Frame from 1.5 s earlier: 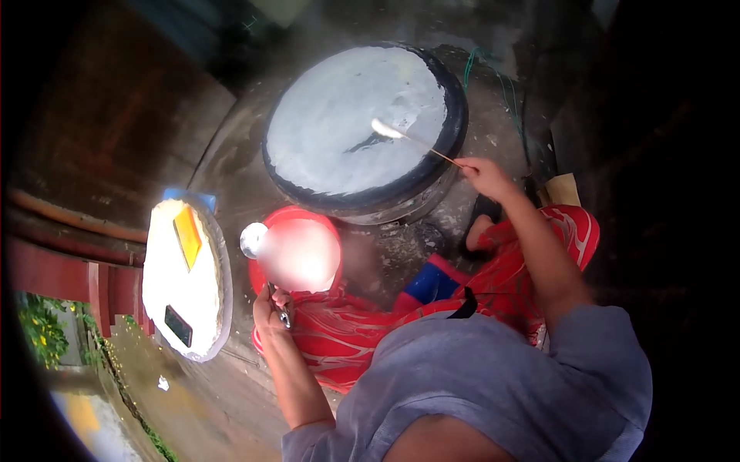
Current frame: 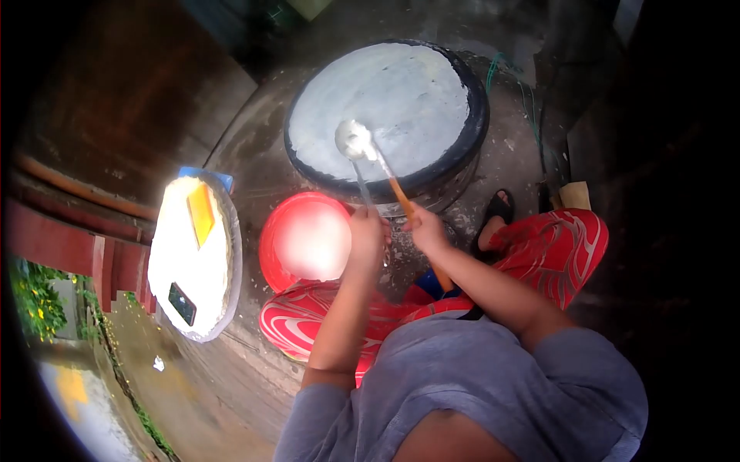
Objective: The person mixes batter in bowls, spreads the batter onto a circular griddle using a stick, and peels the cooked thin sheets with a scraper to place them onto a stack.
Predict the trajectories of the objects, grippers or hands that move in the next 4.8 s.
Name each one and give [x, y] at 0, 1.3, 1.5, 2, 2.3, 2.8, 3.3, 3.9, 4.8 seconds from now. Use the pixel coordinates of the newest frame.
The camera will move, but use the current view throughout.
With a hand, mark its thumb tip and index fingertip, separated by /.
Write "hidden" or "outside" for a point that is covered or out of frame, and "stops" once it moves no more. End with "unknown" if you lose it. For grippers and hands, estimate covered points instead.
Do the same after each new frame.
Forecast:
wooden spreading stick: [401, 199] [379, 250] [424, 201] [454, 192] [403, 196] [392, 143] [368, 126] [390, 124] [433, 135]
metal ladle: [363, 188] [278, 279] [287, 273] [306, 261] stops
left hand: [374, 207]/[381, 214] [268, 286]/[271, 283] [285, 279]/[291, 273] [289, 286]/[296, 282] [282, 292]/[288, 290] [257, 196]/[262, 188] [283, 196]/[290, 190] [285, 197]/[293, 191] [288, 200]/[295, 194]
right hand: [414, 219]/[410, 202] [423, 252]/[409, 240] [452, 210]/[442, 207] [454, 209]/[451, 193] [437, 229]/[428, 186] [426, 174]/[423, 149] [400, 149]/[393, 140] [430, 139]/[424, 130] [465, 156]/[460, 145]

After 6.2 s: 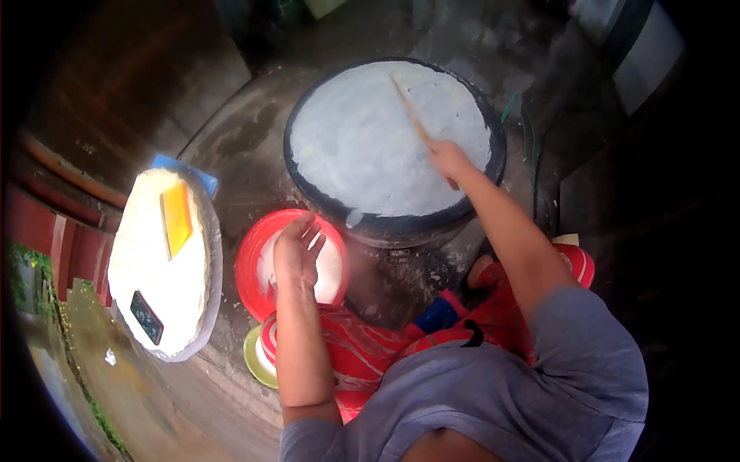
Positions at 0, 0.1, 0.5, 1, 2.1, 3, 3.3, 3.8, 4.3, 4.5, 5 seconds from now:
wooden spreading stick: [423, 132] [430, 131] [449, 153] [373, 136] [318, 263] stops
yellow scraper: [176, 219] [176, 219] [176, 219] [176, 219] [176, 219] [224, 197] [377, 255] [412, 242] [394, 242] [398, 240] [404, 247]
left hand: [300, 219]/[309, 213] [302, 219]/[311, 213] [306, 219]/[312, 214] [303, 220]/[310, 213] [202, 236]/[204, 224] [199, 236]/[201, 234] [352, 269]/[352, 256] [318, 219]/[319, 218] [318, 223]/[317, 220] [331, 225]/[327, 217] [341, 235]/[340, 233]
right hand: [435, 154]/[431, 154] [450, 156]/[443, 155] [464, 165]/[459, 156] [390, 152]/[391, 150] [388, 294]/[382, 285] [378, 264]/[382, 231] [400, 254]/[399, 240] [421, 232]/[430, 217] [402, 233]/[410, 213] [407, 234]/[414, 213] [416, 246]/[422, 226]

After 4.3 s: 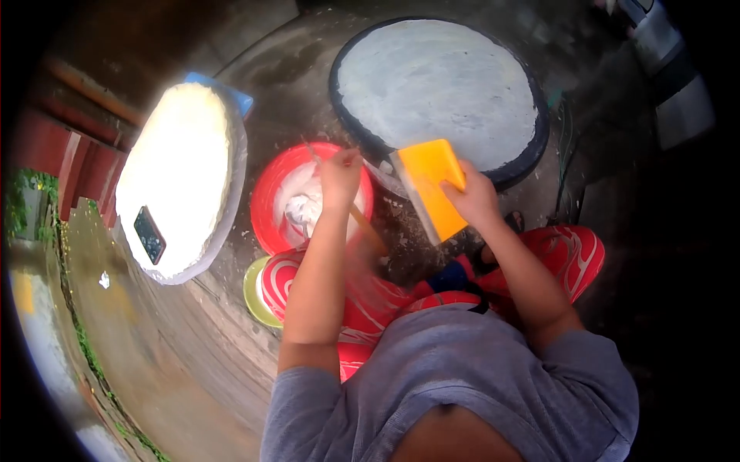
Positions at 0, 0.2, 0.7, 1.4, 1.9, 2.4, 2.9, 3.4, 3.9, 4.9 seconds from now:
yellow scraper: [431, 191] [436, 190] [441, 198] [475, 209] [476, 209] [497, 174] [556, 134] [526, 62] [463, 17] [398, 60]
small white crepe scrap: [385, 166] [385, 166] [393, 162] [409, 155] hidden hidden hidden hidden hidden hidden
left hand: [357, 156]/[355, 153] [370, 161]/[367, 152] [375, 174]/[373, 173] [402, 164]/[402, 153] [599, 450]/[604, 444] [611, 392]/[624, 386] [300, 238]/[289, 222] [338, 192]/[317, 177] [323, 158]/[302, 150] [308, 228]/[284, 220]
right hand: [444, 182]/[454, 165] [448, 184]/[459, 166] [455, 199]/[464, 180] [490, 204]/[496, 191] [494, 208]/[498, 194] [517, 178]/[518, 160] [566, 131]/[580, 123] [537, 60]/[545, 50] [472, 11]/outside [425, 65]/[421, 48]

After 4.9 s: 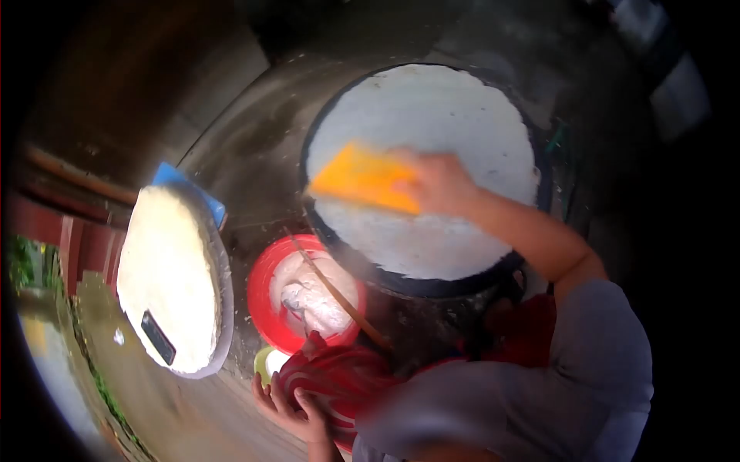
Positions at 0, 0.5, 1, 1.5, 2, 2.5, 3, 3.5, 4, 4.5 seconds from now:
yellow scraper: [364, 180] [550, 173] [516, 273] [431, 332] [343, 283] [281, 219] [300, 171] [392, 310] [398, 309] [456, 306]
left hand: [297, 390]/[274, 377] [300, 397]/[281, 386] [298, 401]/[280, 389] [295, 410]/[280, 399] [290, 413]/[272, 402] [293, 409]/[272, 396] [290, 410]/[269, 397] [297, 395]/[279, 379] [331, 317]/[314, 295] [413, 248]/[413, 244]
right hand: [397, 187]/[391, 162] [557, 174]/[563, 156] [519, 276]/[531, 267] [458, 339]/[444, 334] [368, 296]/[355, 286] [301, 236]/[299, 229] [306, 173]/[312, 159] [419, 328]/[408, 317] [431, 320]/[422, 308] [471, 318]/[463, 306]

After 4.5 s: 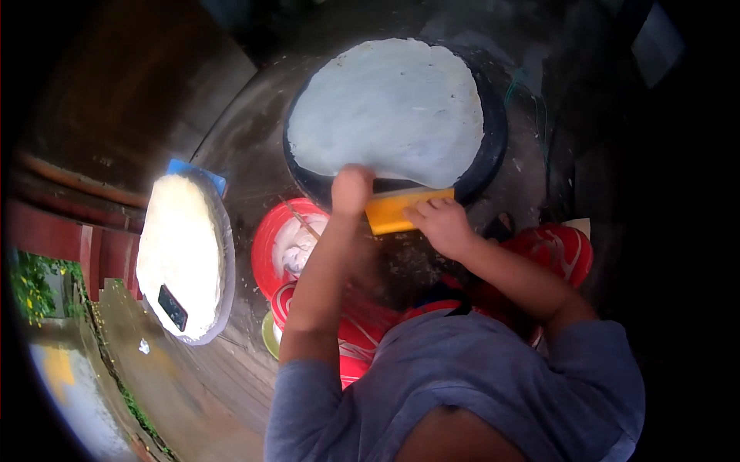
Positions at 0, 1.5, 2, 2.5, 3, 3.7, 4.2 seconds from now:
yellow scraper: [405, 211] [427, 235] [439, 218] [393, 152] [141, 155] [229, 282] [224, 280]
thin round white crepe sheet: [386, 113] [391, 104] [388, 149] [294, 160] [210, 160] [171, 269] [172, 262]
left hand: [370, 176]/[370, 173] [344, 177]/[351, 162] [338, 228]/[337, 232] [212, 197]/[208, 189] [132, 224]/[131, 216] [174, 339]/[166, 330] [178, 334]/[174, 340]
right hand: [423, 222]/[412, 212] [449, 240]/[442, 228] [480, 202]/[463, 195] [371, 88]/[372, 13] [112, 89]/[116, 84] [202, 256]/[201, 256] [199, 257]/[202, 254]

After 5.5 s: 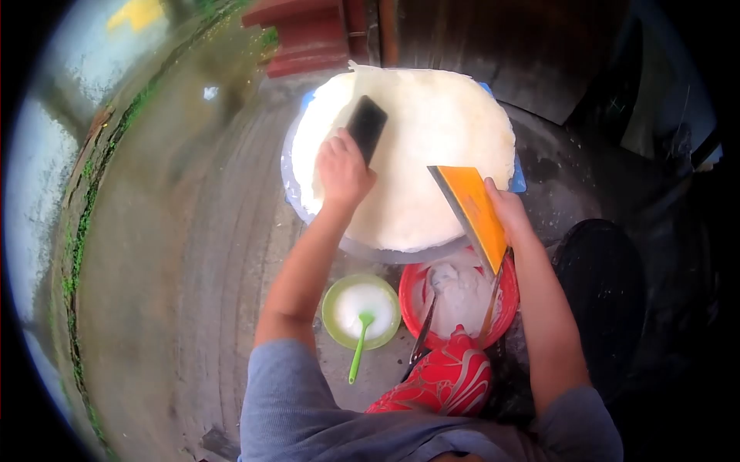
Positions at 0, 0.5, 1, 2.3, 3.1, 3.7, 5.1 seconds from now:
wooden spreading stick: [493, 300] [493, 300] [489, 309] [552, 396] [451, 393] [410, 342] [452, 357]
yellow scraper: [472, 214] [462, 180] stops
black smartphone: [362, 134] [322, 153] stops
green plastic brush: [360, 348] [360, 348] [360, 348] [360, 348] [359, 330] [355, 314] [362, 326]
left hand: [362, 167]/[341, 130] [341, 181]/[313, 163] [376, 347]/[372, 324] [397, 373]/[401, 357] [355, 352]/[349, 341] [350, 334]/[352, 341] [352, 347]/[351, 351]
right hand: [488, 178]/[481, 195] [484, 184]/[483, 174] [465, 348]/[471, 348] [535, 432]/[555, 422] [478, 400]/[475, 391] [438, 347]/[431, 338] [485, 362]/[478, 355]

